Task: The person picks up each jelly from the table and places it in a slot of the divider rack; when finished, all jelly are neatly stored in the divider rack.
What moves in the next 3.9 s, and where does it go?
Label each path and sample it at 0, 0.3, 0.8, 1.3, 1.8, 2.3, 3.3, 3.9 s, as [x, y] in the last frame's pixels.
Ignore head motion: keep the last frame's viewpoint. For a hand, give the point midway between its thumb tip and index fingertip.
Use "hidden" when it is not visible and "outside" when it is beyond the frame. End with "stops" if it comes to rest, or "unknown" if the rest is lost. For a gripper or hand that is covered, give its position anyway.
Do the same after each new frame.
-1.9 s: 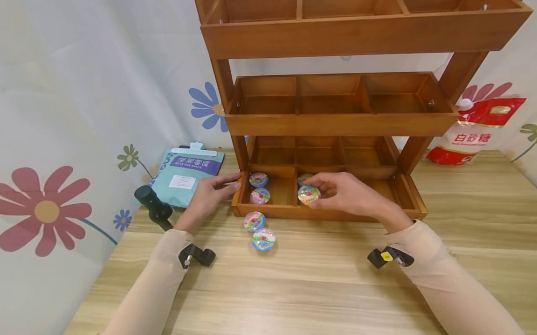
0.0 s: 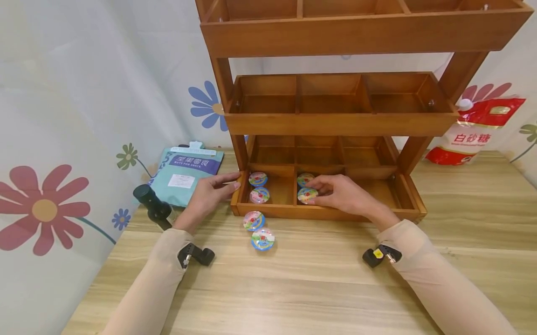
right hand: [302, 194] [302, 195] [303, 194] [306, 191] [297, 193] [269, 212] [258, 234] [256, 238]

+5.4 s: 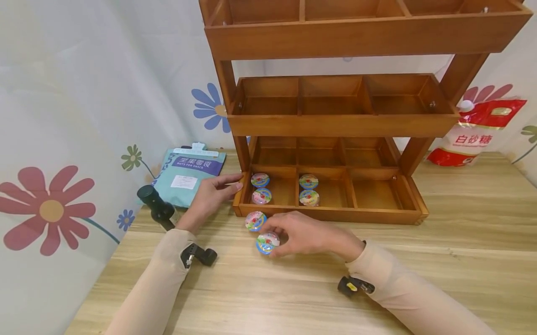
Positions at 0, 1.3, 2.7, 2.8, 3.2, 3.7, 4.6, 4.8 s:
small jelly cup with colorful lid: [268, 243] [322, 192] [349, 178] [351, 177] [359, 175] [361, 177] [361, 181] [361, 181]
right hand: [260, 243] [312, 194] [339, 179] [341, 178] [349, 175] [352, 176] [352, 180] [351, 181]

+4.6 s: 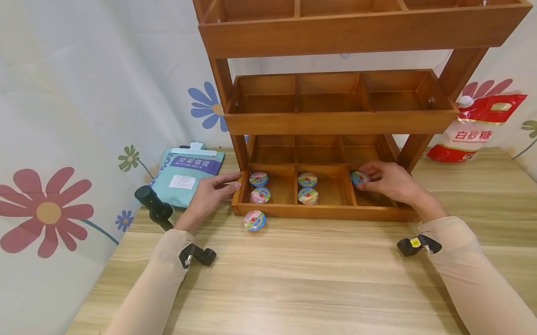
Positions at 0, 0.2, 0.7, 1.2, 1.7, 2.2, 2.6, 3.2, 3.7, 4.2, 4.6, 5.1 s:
right hand: [351, 178] [350, 178] [350, 180] [352, 176] [331, 181] [294, 194] [266, 208] [247, 221] [247, 223] [246, 224] [246, 226] [245, 228]

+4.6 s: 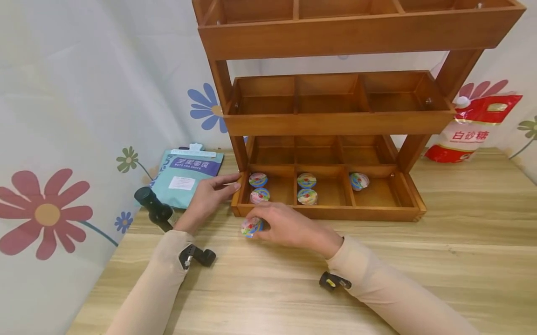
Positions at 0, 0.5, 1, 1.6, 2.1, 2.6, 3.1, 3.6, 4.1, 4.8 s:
small jelly cup with colorful lid: [252, 227] [252, 229] [253, 230] [265, 221] [296, 206] [331, 193] [360, 182] [370, 182] [369, 187] [366, 193]
right hand: [246, 227] [245, 229] [246, 230] [257, 222] [288, 207] [323, 195] [349, 185] [360, 183] [360, 187] [357, 193]

